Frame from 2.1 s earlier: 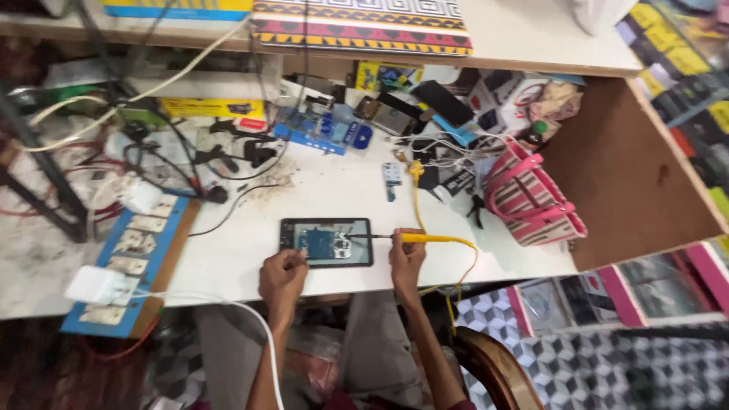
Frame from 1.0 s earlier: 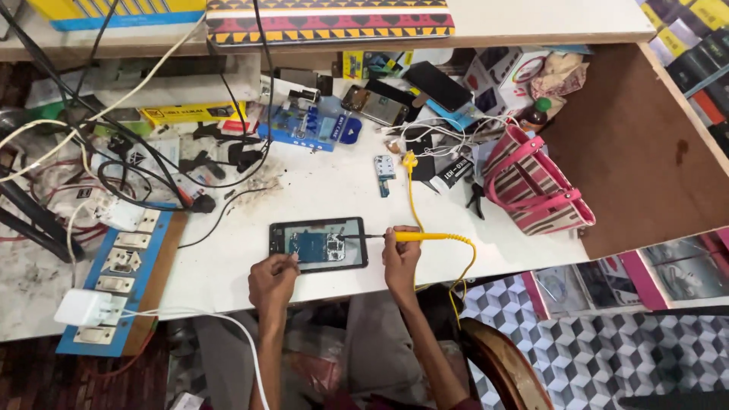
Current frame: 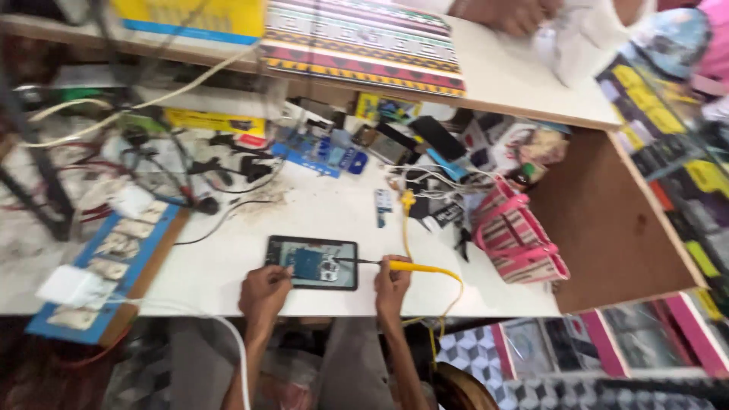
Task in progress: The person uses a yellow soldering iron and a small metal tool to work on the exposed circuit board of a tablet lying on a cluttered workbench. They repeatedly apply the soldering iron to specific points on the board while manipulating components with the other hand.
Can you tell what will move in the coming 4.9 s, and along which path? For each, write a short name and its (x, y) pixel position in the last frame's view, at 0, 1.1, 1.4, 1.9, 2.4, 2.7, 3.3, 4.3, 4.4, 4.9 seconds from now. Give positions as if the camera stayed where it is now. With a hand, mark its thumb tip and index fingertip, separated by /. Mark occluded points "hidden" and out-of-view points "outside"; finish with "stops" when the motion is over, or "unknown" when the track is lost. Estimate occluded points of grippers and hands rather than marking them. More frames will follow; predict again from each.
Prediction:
yellow soldering iron: (401, 265) (395, 262) (395, 264) (394, 265) (391, 260) (393, 260) (390, 262) (391, 264) (396, 262) (384, 259)
blue circuit board: (313, 265) (309, 260) (308, 260) (306, 263) (308, 259) (308, 261) (308, 257) (304, 253) stops
thin metal tool: (303, 281) (299, 273) (297, 275) (295, 278) (298, 274) (297, 276) (295, 268) stops
left hand: (290, 272)/(286, 275) (288, 264)/(285, 268) (285, 267)/(281, 268) (283, 268)/(278, 266) (286, 262)/(283, 263) (287, 265)/(284, 267) (283, 257)/(282, 259) stops
right hand: (384, 260)/(386, 260) (381, 254)/(385, 256) (379, 256)/(384, 257) (377, 255)/(381, 256) (376, 252)/(380, 254) (377, 251)/(381, 252) (374, 255)/(378, 257) (375, 254)/(379, 255) (379, 254)/(382, 255) (370, 254)/(372, 246)

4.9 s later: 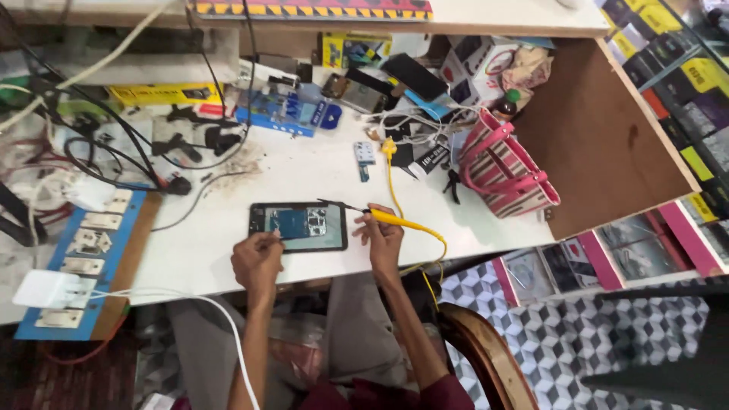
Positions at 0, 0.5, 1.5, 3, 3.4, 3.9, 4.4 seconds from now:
yellow soldering iron: (384, 216) (395, 221) (388, 222) (383, 226) (378, 229) (391, 213) (399, 213)
right hand: (368, 214)/(369, 206) (374, 213)/(375, 211) (367, 216)/(372, 217) (361, 220)/(365, 223) (357, 227)/(362, 227) (374, 211)/(372, 204) (380, 206)/(375, 211)

